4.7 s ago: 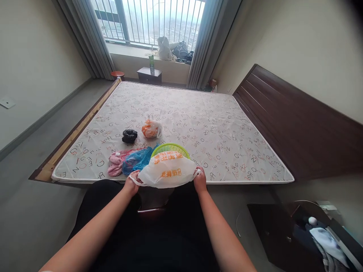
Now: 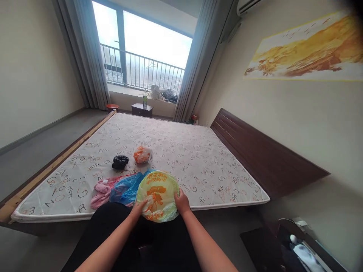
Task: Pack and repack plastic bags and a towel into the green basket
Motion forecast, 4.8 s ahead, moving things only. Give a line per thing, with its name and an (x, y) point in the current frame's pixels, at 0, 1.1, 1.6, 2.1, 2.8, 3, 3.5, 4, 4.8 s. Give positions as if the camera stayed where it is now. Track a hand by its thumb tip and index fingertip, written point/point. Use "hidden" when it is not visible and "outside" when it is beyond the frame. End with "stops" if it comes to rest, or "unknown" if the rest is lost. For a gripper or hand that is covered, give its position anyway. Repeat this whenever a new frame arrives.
white plastic bag with orange print: (158, 196) (153, 191) (152, 190) (156, 185) (156, 185) (155, 186) (150, 201) (137, 216) (136, 218)
green plastic basket: (158, 196) (153, 191) (152, 190) (157, 185) (156, 185) (156, 186) (150, 198) (138, 214) (136, 216)
black plastic bag bundle: (120, 162) (120, 162) (120, 162) (120, 162) (124, 161) (130, 164) (156, 194) (142, 211) (140, 216)
right hand: (177, 193)/(177, 188) (169, 197)/(174, 189) (168, 194)/(172, 187) (170, 193)/(174, 185) (170, 193)/(171, 187) (170, 195)/(169, 189) (160, 215)/(161, 215) (156, 221)/(156, 222) (156, 222)/(153, 222)

